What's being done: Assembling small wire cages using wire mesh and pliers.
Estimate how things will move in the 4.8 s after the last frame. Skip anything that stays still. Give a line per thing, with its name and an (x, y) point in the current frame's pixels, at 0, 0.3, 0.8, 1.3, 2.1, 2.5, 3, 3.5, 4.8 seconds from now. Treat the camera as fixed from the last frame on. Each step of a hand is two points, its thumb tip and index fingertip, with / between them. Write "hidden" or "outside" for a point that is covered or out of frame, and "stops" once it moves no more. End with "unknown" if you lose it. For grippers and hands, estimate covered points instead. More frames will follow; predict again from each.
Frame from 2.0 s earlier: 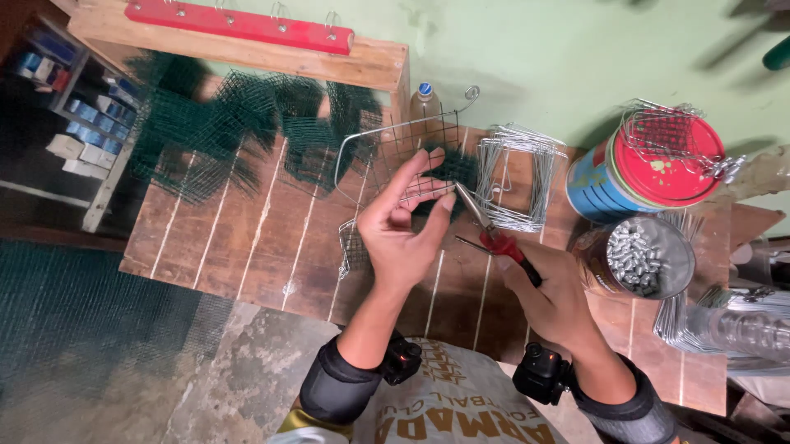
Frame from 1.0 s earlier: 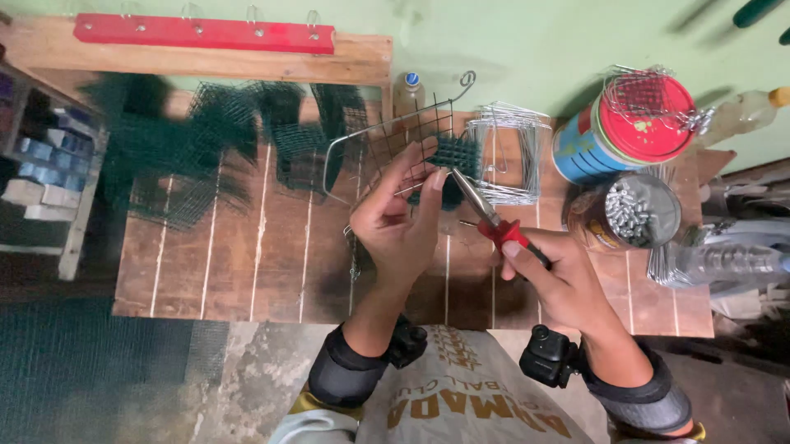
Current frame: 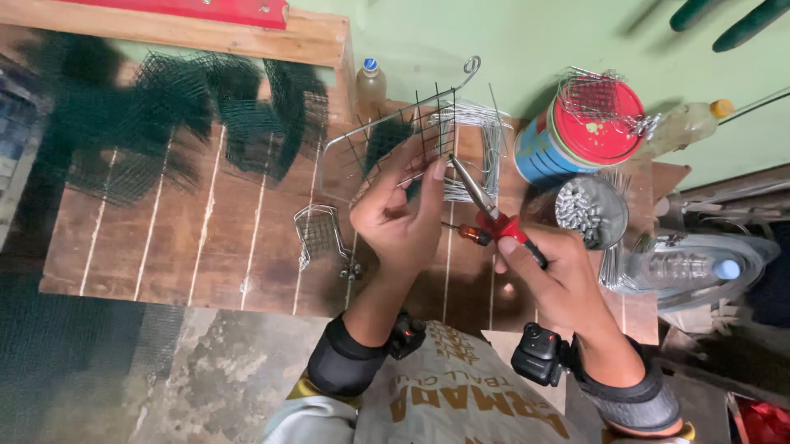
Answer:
wire mesh panel with bent silver wire frame: (401, 142) (411, 146) (398, 121) (454, 121) (461, 127) (449, 117) (435, 124) (430, 119) (417, 135)
red-handled needle-nose pliers: (499, 223) (504, 221) (499, 208) (512, 211) (521, 220) (519, 210) (517, 207) (511, 202) (508, 200)
left hand: (437, 165)/(422, 134) (439, 168)/(426, 143) (441, 161)/(416, 118) (465, 190)/(456, 117) (475, 198)/(469, 136) (469, 184)/(455, 121) (466, 180)/(450, 132) (463, 174)/(445, 126) (451, 169)/(434, 137)
right hand: (505, 242)/(504, 260) (511, 239)/(508, 259) (493, 234)/(502, 225) (496, 225)/(512, 213) (489, 233)/(522, 227) (487, 226)/(525, 221) (490, 214)/(520, 216) stops

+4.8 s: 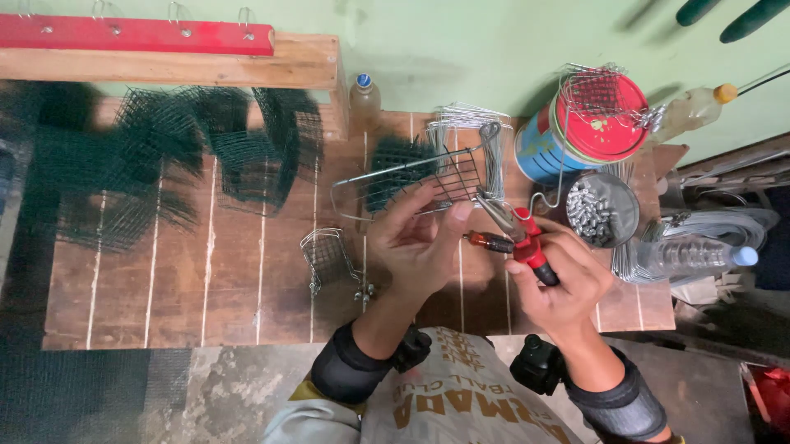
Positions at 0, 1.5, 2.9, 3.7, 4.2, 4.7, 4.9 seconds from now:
wire mesh panel with bent silver wire frame: (422, 180) (407, 171) (407, 170) (407, 171) (396, 152) stops
red-handled needle-nose pliers: (521, 234) (512, 231) (501, 234) (500, 232) (501, 228) (480, 235) (478, 235)
left hand: (460, 211)/(441, 183) (455, 205)/(426, 171) (448, 201)/(414, 167) (415, 211)/(399, 183) (405, 197)/(391, 153) (413, 201)/(394, 159) (413, 202)/(392, 160)
right hand: (503, 254)/(530, 246) (498, 246)/(523, 242) (492, 250)/(510, 213) (502, 262)/(503, 210) (504, 261)/(502, 199) (482, 266)/(486, 200) (482, 266)/(495, 194)

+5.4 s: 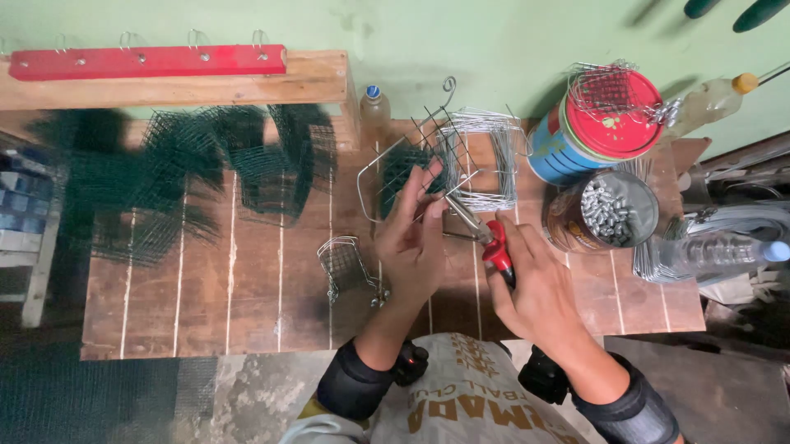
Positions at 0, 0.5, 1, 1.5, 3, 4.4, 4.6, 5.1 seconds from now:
wire mesh panel with bent silver wire frame: (420, 157) (431, 181) (425, 171) (437, 207) (454, 169) (453, 160) (438, 159) (432, 158)
red-handled needle-nose pliers: (490, 238) (487, 248) (485, 244) (487, 251) (507, 226) (508, 225) (506, 227) (497, 224)
left hand: (437, 204)/(419, 166) (439, 207)/(438, 185) (434, 204)/(430, 174) (442, 219)/(455, 201) (443, 205)/(442, 161) (460, 208)/(447, 157) (455, 207)/(435, 159) (453, 211)/(432, 164)
right hand: (497, 275)/(504, 215) (493, 284)/(481, 261) (485, 278)/(477, 221) (491, 284)/(481, 256) (502, 232)/(516, 232) (492, 230)/(506, 228) (486, 235)/(503, 228) (487, 235)/(500, 228)

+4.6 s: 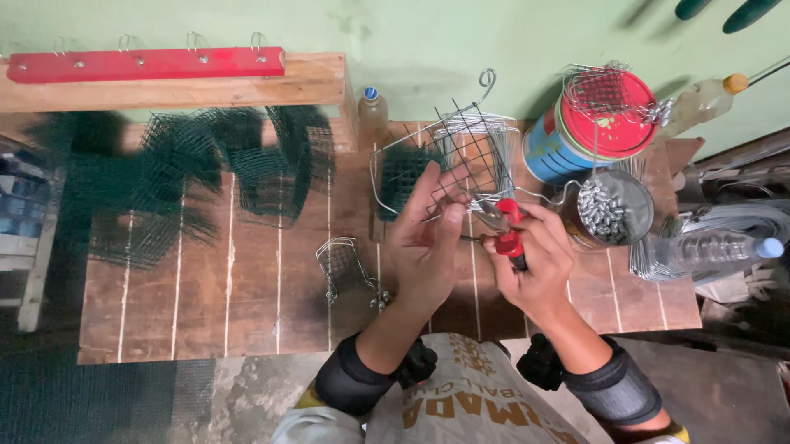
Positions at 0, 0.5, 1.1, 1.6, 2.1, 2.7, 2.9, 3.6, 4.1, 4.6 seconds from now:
wire mesh panel with bent silver wire frame: (438, 160) (432, 160) (433, 170) (427, 168) (419, 169) (431, 183) (416, 167) (467, 185) (487, 199) (495, 212)
red-handled needle-nose pliers: (506, 228) (498, 225) (494, 236) (497, 240) (499, 235) (495, 250) (494, 248) (521, 238) (525, 252) (527, 257)
left hand: (456, 209)/(435, 160) (454, 212)/(432, 166) (455, 218)/(434, 183) (446, 221)/(430, 183) (444, 218)/(409, 177) (447, 218)/(425, 201) (439, 214)/(406, 173) (462, 237)/(459, 181) (477, 251)/(480, 195) (448, 226)/(469, 196)
right hand: (487, 237)/(504, 230) (487, 236)/(500, 229) (494, 245)/(504, 243) (489, 256)/(503, 250) (497, 253)/(511, 246) (489, 270)/(504, 268) (491, 269)/(489, 270) (514, 239)/(532, 233) (520, 252)/(533, 243) (521, 260)/(526, 248)

